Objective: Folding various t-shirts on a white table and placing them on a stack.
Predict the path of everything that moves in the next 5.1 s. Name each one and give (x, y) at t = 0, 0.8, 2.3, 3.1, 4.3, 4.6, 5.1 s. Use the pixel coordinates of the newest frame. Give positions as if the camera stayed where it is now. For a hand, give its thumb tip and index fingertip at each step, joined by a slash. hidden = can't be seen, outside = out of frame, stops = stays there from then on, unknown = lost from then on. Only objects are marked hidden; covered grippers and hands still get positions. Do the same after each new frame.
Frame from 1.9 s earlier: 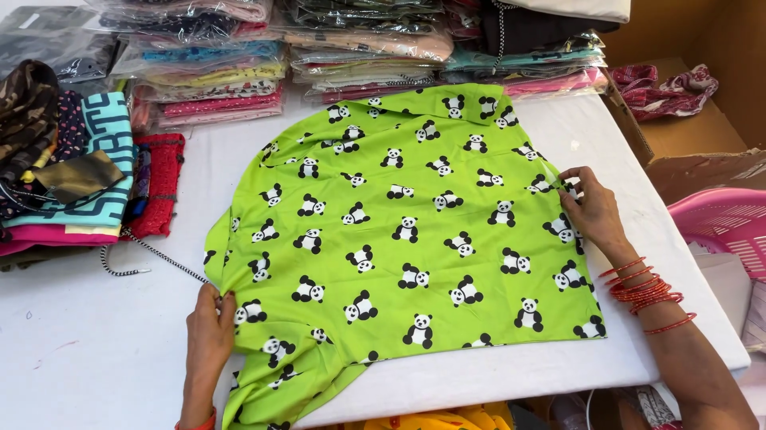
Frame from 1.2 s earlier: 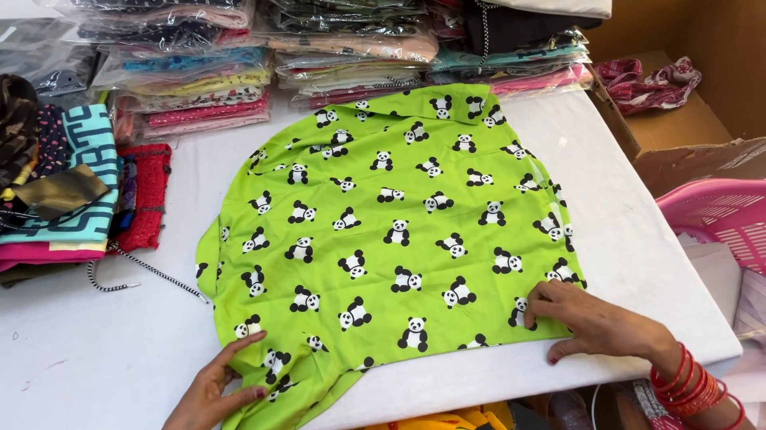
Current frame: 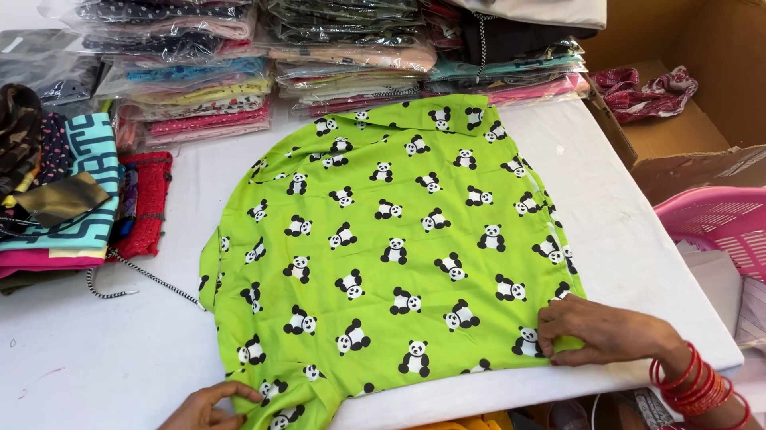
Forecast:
left hand: (230, 417)/(245, 393) (348, 250)/(336, 216) (304, 156)/(296, 147) (297, 145)/(297, 143) (341, 157)/(334, 152) (271, 157)/(255, 149) (247, 172)/(244, 173)
right hand: (551, 362)/(547, 349) (463, 201)/(463, 169) (447, 139)/(451, 126) (470, 136)/(471, 127) (455, 136)/(462, 118) stops

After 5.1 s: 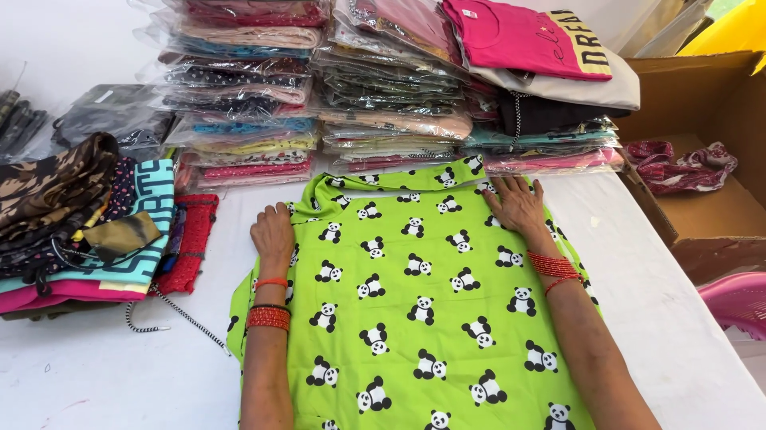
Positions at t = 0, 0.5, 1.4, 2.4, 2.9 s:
left hand: (282, 214)/(279, 215) (275, 254)/(257, 253) (260, 353)/(239, 365) (310, 370)/(286, 317) outside/(381, 370)
right hand: (485, 192)/(493, 173) (486, 190)/(494, 172) (490, 189)/(498, 170) (537, 307)/(535, 269) (455, 391)/(433, 345)

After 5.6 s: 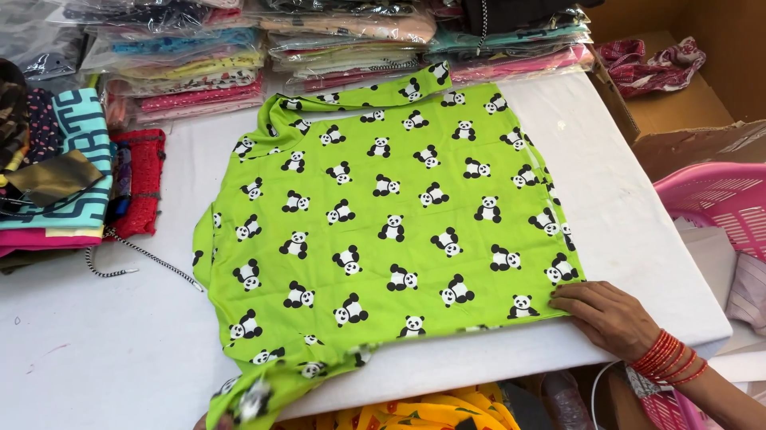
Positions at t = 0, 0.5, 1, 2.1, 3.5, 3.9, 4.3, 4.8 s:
green panda-print shirt: (393, 227) (393, 228) (392, 225) (383, 193) stops
right hand: (568, 317)/(554, 299) (570, 317)/(556, 300) (576, 308)/(559, 293) (528, 187)/(540, 178) (563, 221)/(566, 190) (564, 221)/(565, 193) (562, 218)/(565, 202) (525, 229)/(525, 194)

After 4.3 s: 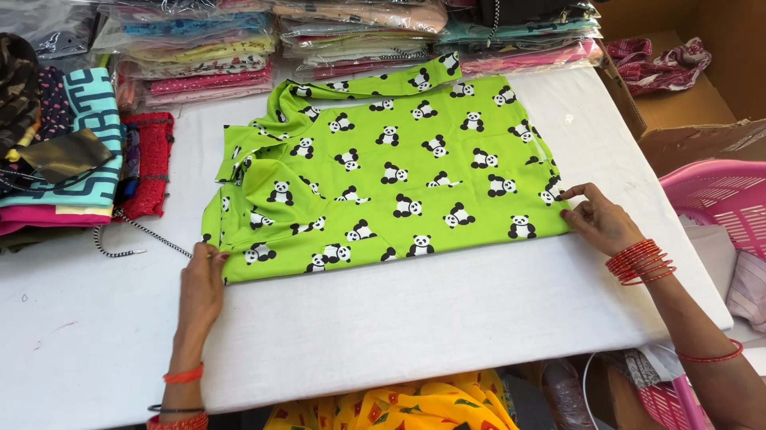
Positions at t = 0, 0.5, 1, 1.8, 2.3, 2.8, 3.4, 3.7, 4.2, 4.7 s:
left hand: (220, 255)/(219, 260) (281, 252)/(267, 231) (288, 262)/(279, 234) (346, 228)/(340, 220) (342, 229)/(339, 226) (320, 213)/(319, 208) (322, 238)/(332, 241) (307, 242)/(323, 237) (296, 266)/(311, 261) (304, 254)/(306, 222)
right hand: (563, 216)/(567, 200) (526, 225)/(528, 190) (545, 214)/(550, 175) (231, 171)/(229, 166) (361, 14)/(364, 8) outside outside (536, 106)/(531, 111) (504, 195)/(501, 176) (512, 179)/(504, 169)

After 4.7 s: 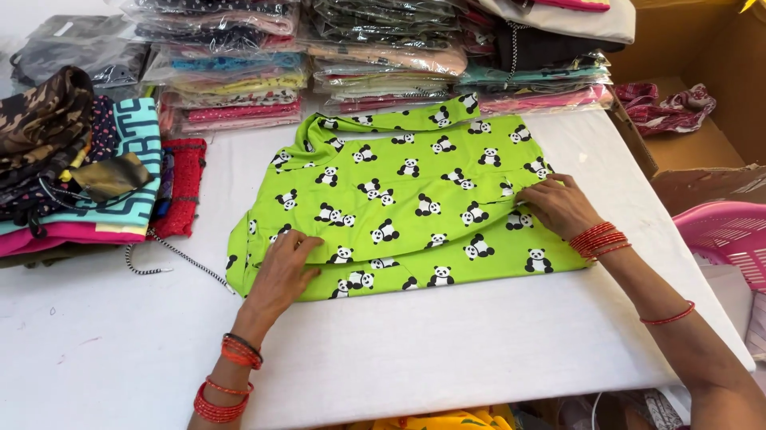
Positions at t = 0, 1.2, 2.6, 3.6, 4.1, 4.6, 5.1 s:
green panda-print shirt: (409, 205) (403, 208) (404, 212) (397, 211) (399, 215) (398, 221) (399, 226)
left hand: (320, 280)/(324, 248) (278, 293)/(277, 289) (292, 176)/(278, 179) (287, 142)/(280, 140) (281, 160)/(274, 149) (281, 183)/(283, 179) (279, 225)/(281, 213)
right hand: (526, 210)/(518, 200) (578, 263)/(534, 248) (509, 174)/(505, 157) (484, 137)/(487, 125) (509, 159)/(510, 153) (520, 183)/(520, 174) (517, 215)/(520, 208)

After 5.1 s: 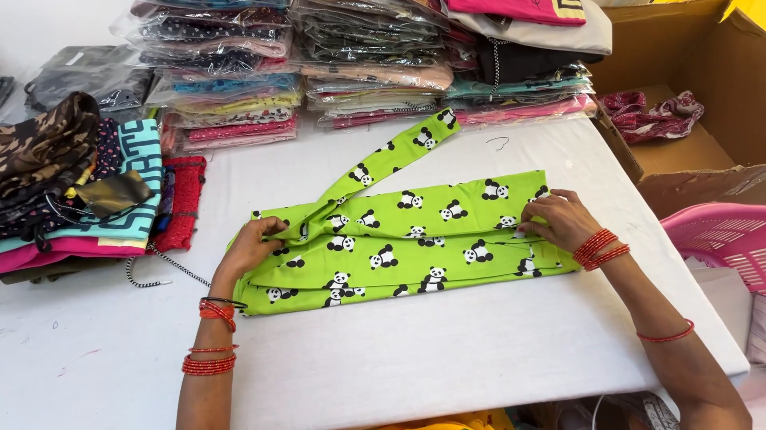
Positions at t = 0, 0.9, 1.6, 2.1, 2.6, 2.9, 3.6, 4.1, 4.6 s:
left hand: (285, 243)/(287, 231) (267, 207)/(250, 209) (284, 213)/(284, 209) (293, 214)/(291, 213) (293, 216)/(291, 216) (292, 216)/(291, 216) (292, 216)/(291, 217) (293, 214)/(294, 224) (300, 239)/(293, 232)
right hand: (523, 228)/(526, 221) (495, 214)/(494, 179) (479, 177)/(480, 158) (443, 132)/(429, 124) (445, 115)/(437, 107) (466, 173)/(456, 168) (506, 185)/(495, 175) (521, 183)/(529, 174) (521, 213)/(527, 180)

